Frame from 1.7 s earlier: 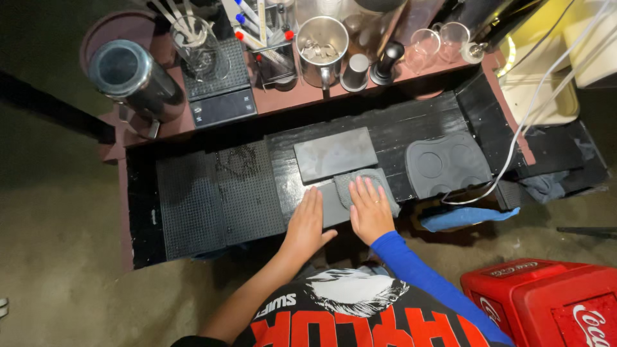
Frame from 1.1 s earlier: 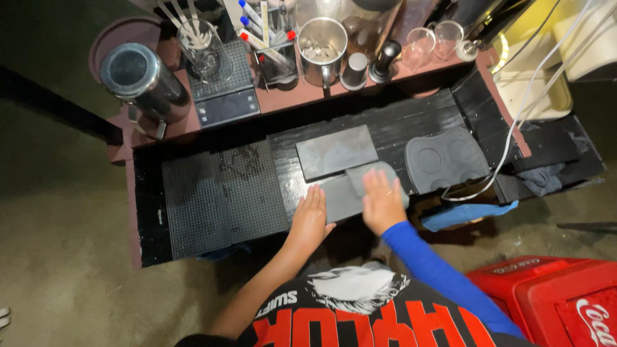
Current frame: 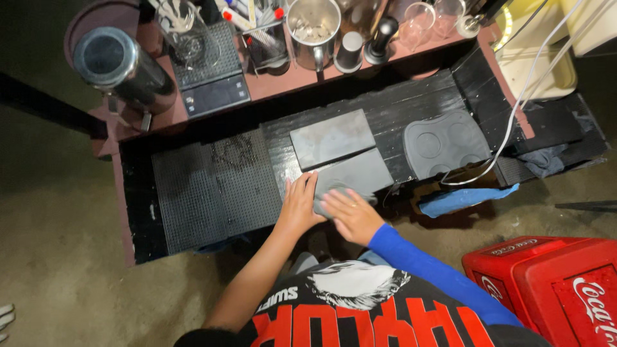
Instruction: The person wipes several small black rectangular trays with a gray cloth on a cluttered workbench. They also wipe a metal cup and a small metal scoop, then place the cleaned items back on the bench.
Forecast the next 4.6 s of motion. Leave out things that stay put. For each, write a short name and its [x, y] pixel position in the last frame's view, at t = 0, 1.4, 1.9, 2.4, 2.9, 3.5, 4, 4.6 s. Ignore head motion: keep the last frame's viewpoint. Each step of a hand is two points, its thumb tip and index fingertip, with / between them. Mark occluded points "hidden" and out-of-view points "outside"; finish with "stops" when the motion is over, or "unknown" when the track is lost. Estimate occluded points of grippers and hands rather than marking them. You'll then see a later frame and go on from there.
gray cloth: [333, 202] [372, 192] [386, 177] [383, 179] [375, 184] [365, 184] [367, 183] [391, 181]
black rectangular tray: [355, 177] [335, 175] [338, 188] [337, 188] [341, 190] [356, 175] [350, 180] [344, 187]
left hand: [326, 216]/[314, 172] [314, 186]/[304, 187] [317, 184]/[303, 182] [327, 217]/[312, 173] [325, 220]/[311, 176] [329, 211]/[316, 172] [329, 217]/[315, 173] [329, 217]/[314, 175]
right hand: [338, 220]/[325, 203] [387, 179]/[373, 159] [367, 192]/[363, 166] [351, 191]/[360, 168] [379, 174]/[376, 176] [324, 207]/[318, 187] [350, 195]/[363, 167] [370, 179]/[376, 159]

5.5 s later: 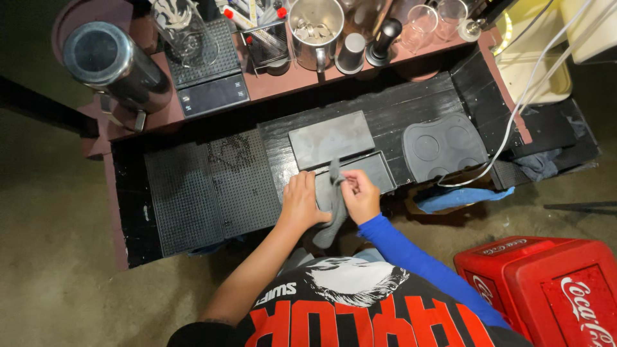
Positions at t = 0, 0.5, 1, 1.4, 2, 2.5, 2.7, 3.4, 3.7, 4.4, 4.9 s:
gray cloth: [331, 204] [350, 185] [361, 208] [434, 219] [387, 189] [387, 189] [387, 189] [393, 198] [448, 252] [513, 305] [616, 248]
black rectangular tray: [359, 176] [346, 178] [351, 182] [361, 184] [333, 137] [331, 137] [338, 139] [318, 145] [292, 97] stops
black rectangular tray: [546, 130] [546, 130] [546, 130] [546, 130] [546, 130] [546, 130] [546, 130] [546, 130] [546, 130] [470, 216] outside
left hand: [327, 215]/[312, 173] [329, 218]/[312, 175] [329, 218]/[311, 175] [321, 211]/[322, 193] [302, 143]/[289, 147] [303, 147]/[281, 134] [317, 180]/[297, 123] [322, 168]/[311, 154] [422, 191]/[414, 174] [415, 240]/[420, 201] [511, 234]/[532, 172]
right hand: [343, 181]/[343, 173] [366, 188]/[361, 170] [381, 202]/[370, 191] [443, 193]/[451, 164] [368, 141]/[380, 148] [365, 136]/[379, 146] [368, 157]/[375, 132] [395, 205]/[408, 183] [454, 236]/[457, 232] [519, 312]/[513, 309] outside

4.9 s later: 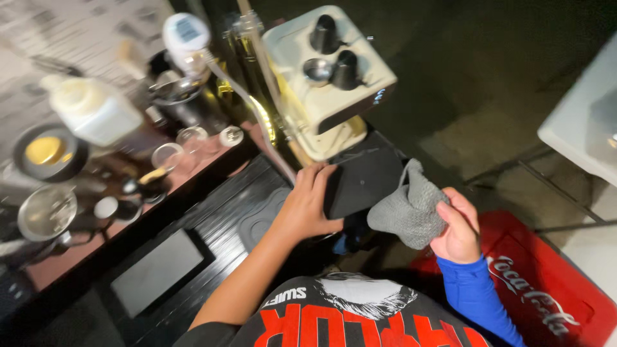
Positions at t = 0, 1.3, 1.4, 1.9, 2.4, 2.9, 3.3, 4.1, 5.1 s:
gray cloth: [410, 210] [186, 192] [189, 190] [191, 195] [197, 187] [209, 180] [204, 177] [186, 192] [210, 195]
black rectangular tray: [362, 183] [143, 222] [141, 221] [145, 220] [148, 211] [152, 205] [153, 205] [161, 209] [165, 214]
left hand: [339, 223]/[330, 167] [185, 223]/[160, 198] [184, 226]/[159, 197] [183, 228]/[153, 195] [187, 228]/[155, 195] [184, 228]/[156, 195] [183, 229]/[156, 195] [183, 228]/[158, 194] [168, 225]/[146, 199]
right hand: [443, 206]/[435, 198] [174, 217]/[170, 196] [183, 212]/[178, 193] [182, 220]/[173, 198] [198, 197]/[193, 178] [205, 192]/[199, 172] [201, 192]/[192, 173] [180, 219]/[167, 205] [222, 185]/[217, 169]

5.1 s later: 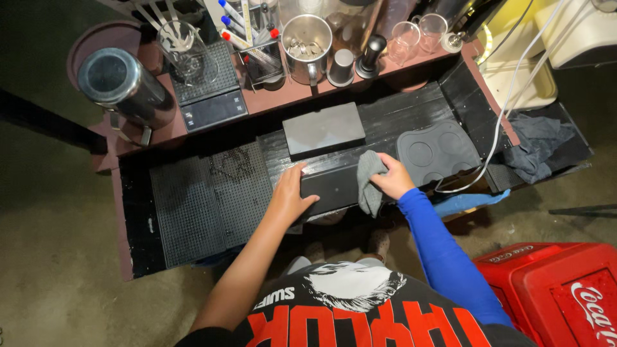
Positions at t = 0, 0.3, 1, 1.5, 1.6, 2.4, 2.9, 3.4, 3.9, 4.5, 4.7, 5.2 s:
gray cloth: [369, 181] [381, 181] [358, 187] [354, 191] [355, 190] [349, 184] [381, 172] [341, 216] [385, 177] [396, 189] [423, 152] [445, 131]
black rectangular tray: [335, 189] [341, 187] [327, 188] [347, 178] [342, 184] [348, 182] [335, 186] [336, 177] [340, 187] stops
left hand: [317, 198]/[306, 167] [317, 208]/[319, 199] [319, 218]/[293, 177] [317, 220]/[300, 179] [316, 221]/[300, 178] [320, 219]/[303, 178] [321, 220]/[302, 179] [320, 212]/[305, 186] [320, 216]/[312, 182] [320, 217]/[306, 172] [317, 222]/[302, 172] [304, 150]/[282, 129]
right hand: [371, 174]/[369, 156] [387, 191]/[379, 173] [351, 182]/[351, 163] [321, 201]/[304, 191] [330, 208]/[315, 205] [332, 206]/[318, 185] [364, 178]/[366, 175] [338, 209]/[340, 198] [364, 196]/[366, 183] [358, 204]/[359, 199] [417, 159]/[419, 158] [357, 146]/[364, 124]

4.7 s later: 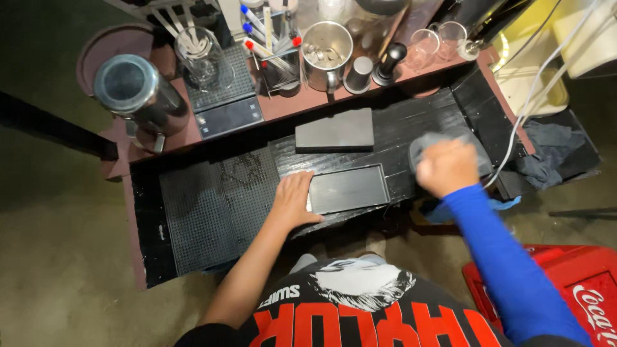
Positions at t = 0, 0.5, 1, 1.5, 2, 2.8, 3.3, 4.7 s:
gray cloth: [429, 154] [452, 133] stops
black rectangular tray: [335, 130] [333, 127] [330, 133] [326, 143] [326, 143] hidden hidden hidden
black rectangular tray: [348, 190] [344, 188] [344, 188] [342, 193] [339, 185] [329, 139] [328, 138] hidden
left hand: [323, 221]/[309, 171] [311, 149]/[289, 128] [311, 164]/[289, 141] [310, 226]/[304, 196] [296, 205]/[290, 191] [292, 144]/[284, 143] [301, 165]/[281, 154] [269, 132]/[263, 130]
right hand: [425, 161]/[427, 160] [364, 147]/[371, 124] [364, 149]/[366, 130] [395, 203]/[379, 183] [383, 182]/[379, 168] [362, 123]/[367, 120] [370, 137]/[374, 128] [331, 110]/[339, 119]

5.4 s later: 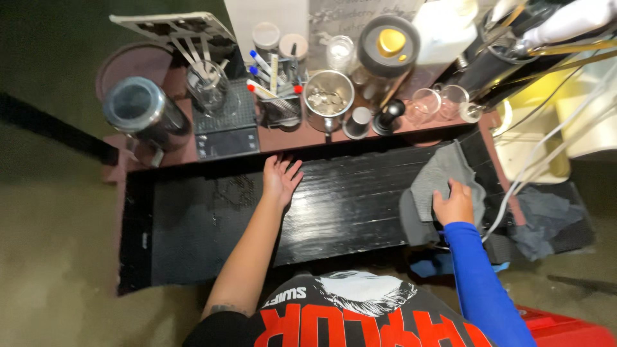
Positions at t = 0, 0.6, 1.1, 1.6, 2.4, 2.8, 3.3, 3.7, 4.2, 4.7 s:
gray cloth: [445, 181] outside outside outside outside outside outside outside outside outside
left hand: [274, 155]/[285, 151] outside/[298, 324] outside outside outside outside outside outside outside outside
right hand: [437, 191]/[447, 181] [367, 339]/[359, 337] outside outside outside outside outside outside outside outside

